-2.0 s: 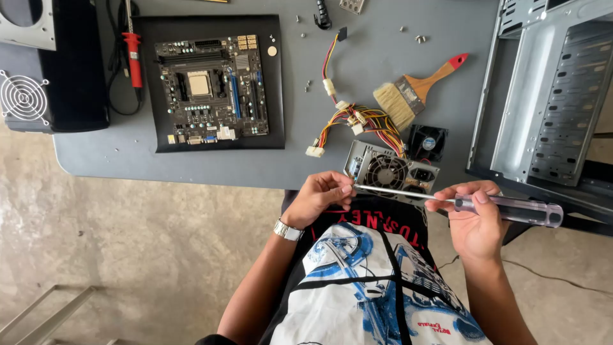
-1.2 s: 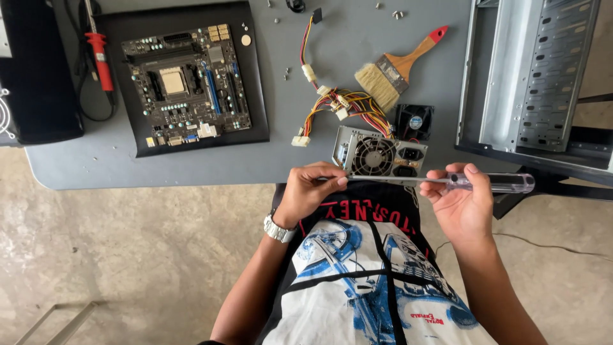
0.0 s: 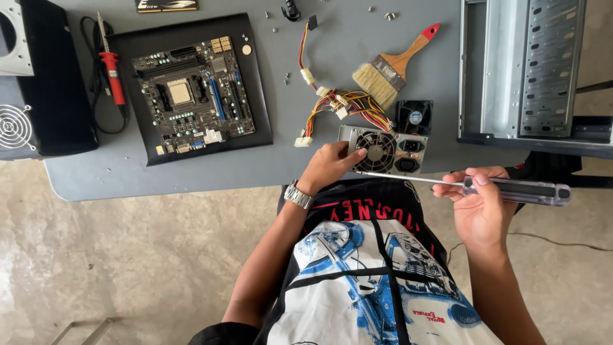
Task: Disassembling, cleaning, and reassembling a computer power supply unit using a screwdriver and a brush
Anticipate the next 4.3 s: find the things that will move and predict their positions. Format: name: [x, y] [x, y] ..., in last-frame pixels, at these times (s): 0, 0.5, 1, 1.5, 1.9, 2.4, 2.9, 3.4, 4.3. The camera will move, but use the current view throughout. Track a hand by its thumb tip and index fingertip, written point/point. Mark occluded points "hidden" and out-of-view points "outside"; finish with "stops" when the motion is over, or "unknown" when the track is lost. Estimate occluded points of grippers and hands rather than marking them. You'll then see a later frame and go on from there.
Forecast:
clear-handled screwdriver: [466, 185] [460, 198] [448, 197] [407, 209] [381, 193] [389, 188] [388, 200] [396, 196] [388, 195]
left hand: [364, 152]/[338, 161] [364, 151]/[335, 161] [361, 155]/[351, 154] [361, 153]/[351, 154] [360, 155]/[352, 155] [337, 171]/[347, 145] [353, 177]/[368, 175] [361, 183]/[378, 162] [369, 180]/[372, 177]
right hand: [476, 177]/[474, 176] [465, 189]/[465, 186] [443, 187]/[445, 183] [380, 207]/[381, 197] [372, 211]/[374, 178] [405, 225]/[393, 181] [427, 245]/[396, 199] [408, 220]/[377, 206] [379, 240]/[380, 182]

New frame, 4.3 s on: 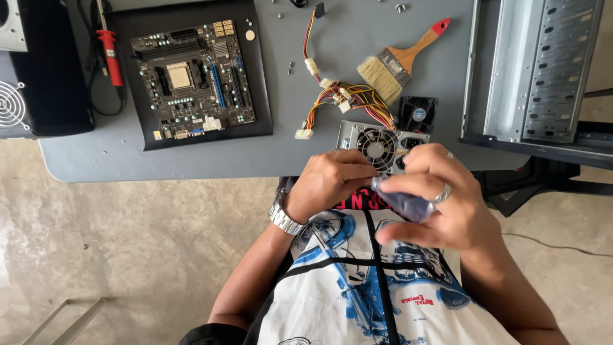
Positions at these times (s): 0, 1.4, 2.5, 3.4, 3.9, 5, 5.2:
clear-handled screwdriver: [393, 195] [403, 199] [427, 178] [484, 116] [443, 109] [453, 83] [453, 83]
power supply unit with coloured wires: [382, 149] [388, 151] [382, 151] [384, 152] [354, 142] stops
small black fan with red wire: [418, 114] [418, 114] [418, 114] [418, 114] [418, 114] [424, 104] [420, 104]
left hand: [373, 177]/[376, 174] [375, 182]/[382, 176] [365, 175]/[367, 124] [384, 171]/[388, 141] [337, 171]/[345, 156] [331, 155]/[329, 151] [322, 154]/[321, 159]
right hand: [382, 241]/[386, 182] [434, 217]/[403, 215] [403, 195]/[412, 172] [483, 135]/[503, 128] [430, 140]/[448, 126] [416, 116]/[433, 86] [411, 117]/[429, 88]

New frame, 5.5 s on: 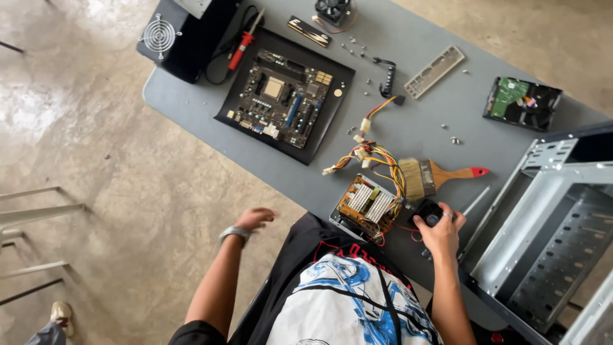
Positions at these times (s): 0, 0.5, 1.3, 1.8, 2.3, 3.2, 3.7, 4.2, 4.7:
wooden paintbrush with red tip: [436, 176] [436, 176] [436, 176] [436, 176] [433, 166] [319, 156] [309, 176] [312, 151] [327, 155]
grey metal cover with round hole: [194, 6] [194, 6] [194, 6] outside [254, 86] [325, 129] [319, 126] [319, 119] [308, 127]
left hand: [273, 212]/[273, 213] [268, 214]/[265, 213] outside outside [198, 80]/[223, 80] [271, 165]/[279, 115] [267, 169]/[269, 110] [295, 166]/[264, 110] [299, 170]/[257, 113]
right hand: [415, 220]/[440, 207] [416, 221]/[446, 204] [443, 215]/[447, 216] [427, 169]/[448, 182] [421, 170]/[438, 168] [306, 161]/[315, 119] [289, 170]/[282, 144] [304, 156]/[303, 124] [320, 160]/[322, 131]

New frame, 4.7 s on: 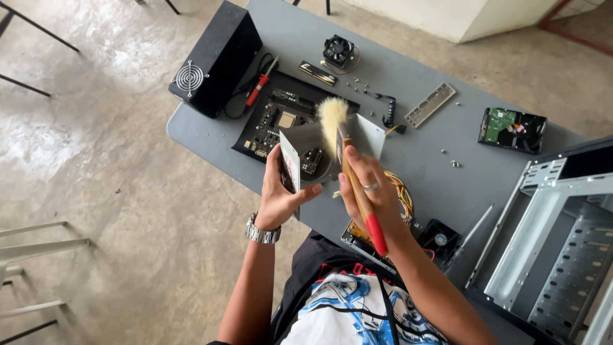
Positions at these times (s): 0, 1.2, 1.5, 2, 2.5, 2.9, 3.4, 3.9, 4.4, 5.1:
wooden paintbrush with red tip: [351, 171] [348, 194] [368, 176] [377, 170] [376, 167] [378, 179] [373, 215] [406, 199] [429, 182] [391, 216]
grey metal cover with round hole: [328, 151] [328, 150] [329, 151] [363, 165] [355, 151] [376, 158] [368, 161] [374, 160] [368, 165] [387, 174]
left hand: [324, 186]/[286, 139] [307, 179]/[285, 148] [318, 180]/[287, 147] [362, 199]/[319, 154] [331, 183]/[313, 145] [337, 188]/[325, 143] [333, 190]/[322, 144] [362, 189]/[327, 147] [363, 200]/[315, 153] [385, 199]/[351, 160]
right hand: [344, 176]/[346, 150] [339, 193]/[334, 184] [366, 181]/[357, 175] [363, 177]/[360, 173] [370, 175]/[373, 151] [370, 180]/[369, 159] [371, 217]/[363, 212] [398, 205]/[395, 184] [421, 189]/[418, 174] [386, 238]/[382, 231]

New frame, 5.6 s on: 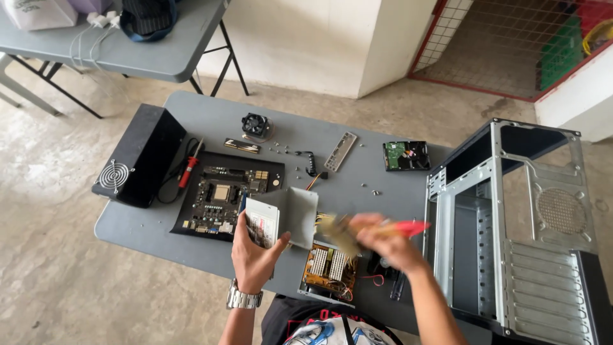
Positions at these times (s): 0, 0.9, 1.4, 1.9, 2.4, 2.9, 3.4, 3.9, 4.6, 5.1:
wooden paintbrush with red tip: [362, 232] [362, 215] stops
grey metal cover with round hole: [282, 218] [288, 242] [310, 233] [373, 237] [336, 255] [289, 255] [273, 256] [258, 289] [261, 279] [263, 277]
small black fan with red wire: [380, 265] [380, 265] [380, 265] [380, 265] [380, 265] [386, 262] [387, 253] [407, 249] [414, 256] [409, 251]
left hand: [286, 235]/[242, 211] [295, 261]/[253, 233] [292, 266]/[270, 211] [324, 254]/[327, 203] [313, 256]/[313, 240] [253, 250]/[267, 248] [246, 249]/[250, 251] [245, 288]/[236, 273] [252, 274]/[234, 262] [257, 271]/[230, 261]
right hand: [364, 235]/[354, 228] [363, 221]/[360, 225] [372, 224]/[343, 247] [401, 236]/[401, 209] [360, 252]/[372, 220] [386, 271]/[405, 254] [392, 259]/[404, 246] [408, 245]/[418, 243] [414, 242]/[413, 236] [427, 236]/[412, 245]

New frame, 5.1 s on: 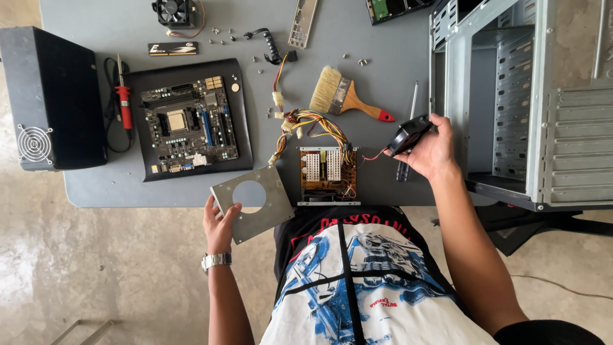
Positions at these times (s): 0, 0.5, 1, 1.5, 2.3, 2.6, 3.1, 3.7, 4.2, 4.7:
grey metal cover with round hole: [253, 203] [254, 203] [243, 206] [264, 202] [298, 186] [297, 197] [325, 178] [335, 169] [347, 180] [342, 172]
small black fan with red wire: [409, 135] [404, 124] [397, 128] [351, 134] [327, 146] [340, 135] [328, 174] [337, 161] [352, 173] [351, 168]
left hand: [242, 203]/[212, 197] [244, 203]/[215, 197] [230, 211]/[199, 200] [243, 211]/[215, 169] [283, 188]/[276, 133] [271, 197]/[271, 143] [314, 172]/[305, 130] [318, 147]/[304, 133] [327, 166]/[312, 149] [262, 141]/[260, 136]
right hand: [430, 110]/[411, 124] [415, 120]/[410, 128] [408, 116]/[407, 120] [358, 133]/[355, 116] [325, 142]/[323, 130] [346, 126]/[347, 117] [315, 158]/[305, 139] [323, 151]/[317, 145] [335, 168]/[337, 166] [338, 161]/[332, 156]

